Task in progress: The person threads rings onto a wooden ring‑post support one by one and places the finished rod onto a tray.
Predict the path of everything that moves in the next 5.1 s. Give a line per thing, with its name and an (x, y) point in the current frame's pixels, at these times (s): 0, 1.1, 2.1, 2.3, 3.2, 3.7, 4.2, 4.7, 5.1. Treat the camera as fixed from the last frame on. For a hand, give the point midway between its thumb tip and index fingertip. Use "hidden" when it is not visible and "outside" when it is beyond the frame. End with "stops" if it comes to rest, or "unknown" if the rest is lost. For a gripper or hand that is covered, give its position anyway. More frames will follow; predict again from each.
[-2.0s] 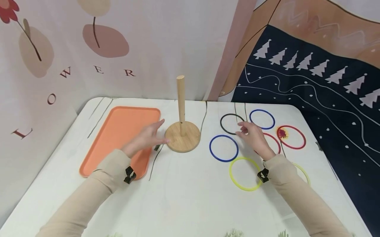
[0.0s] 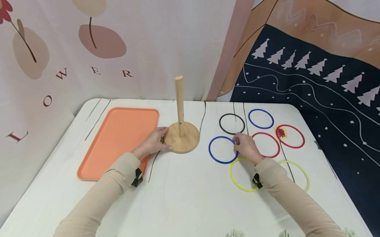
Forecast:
blue plastic ring: (223, 150) (218, 104) (186, 111) (185, 126) (184, 135) stops
right hand: (229, 144) (227, 105) (196, 109) (194, 122) (190, 130) (190, 129) (194, 128) (210, 141) (224, 154)

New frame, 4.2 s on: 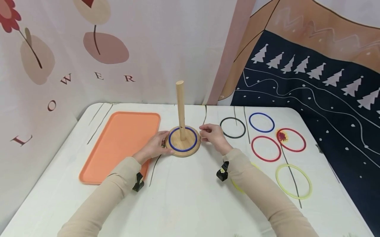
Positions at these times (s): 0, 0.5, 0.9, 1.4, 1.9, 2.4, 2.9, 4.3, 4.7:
yellow plastic ring: (248, 178) (248, 178) (248, 178) (248, 178) (248, 179) (244, 180) (237, 173) (200, 102) (187, 96)
right hand: (195, 131) (211, 144) (225, 157) (231, 165) (232, 165) (232, 164) (231, 159) (208, 93) (196, 88)

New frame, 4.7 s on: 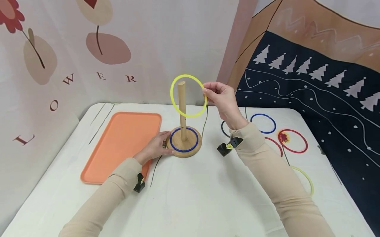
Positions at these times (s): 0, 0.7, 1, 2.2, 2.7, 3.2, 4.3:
yellow plastic ring: (189, 96) (187, 127) (186, 135) (185, 139) stops
right hand: (198, 89) (194, 120) (193, 127) (189, 129) (189, 130) (189, 130) (204, 123)

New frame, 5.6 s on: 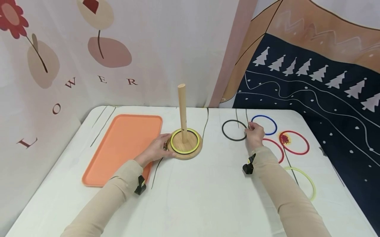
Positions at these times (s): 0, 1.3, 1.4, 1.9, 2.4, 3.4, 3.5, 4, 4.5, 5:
black plastic ring: (235, 130) (234, 131) (234, 131) (234, 132) (235, 132) (219, 110) (215, 104) (196, 94) (189, 115) (186, 134)
right hand: (243, 127) (243, 130) (242, 130) (241, 130) (243, 130) (227, 108) (223, 103) (205, 91) (197, 109) (194, 127)

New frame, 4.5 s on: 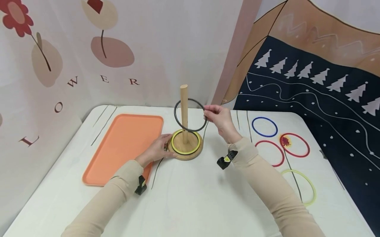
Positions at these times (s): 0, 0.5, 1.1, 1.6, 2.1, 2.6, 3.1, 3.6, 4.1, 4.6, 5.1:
black plastic ring: (191, 115) (187, 135) (187, 139) stops
right hand: (199, 110) (195, 128) (192, 131) (192, 132) (191, 132) (191, 132) (193, 131) (207, 129) (237, 129) (257, 133) (276, 142)

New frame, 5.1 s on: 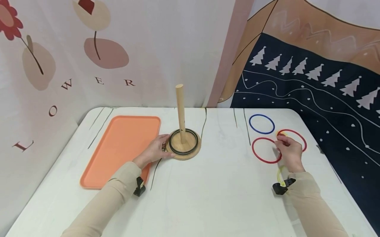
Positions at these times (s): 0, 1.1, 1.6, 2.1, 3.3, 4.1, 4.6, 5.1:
red plastic ring: (267, 150) (267, 150) (266, 150) (267, 151) (235, 122) (189, 97) (186, 124) (185, 138)
right hand: (273, 139) (276, 150) (275, 151) (276, 151) (242, 119) (199, 92) (193, 117) (191, 130)

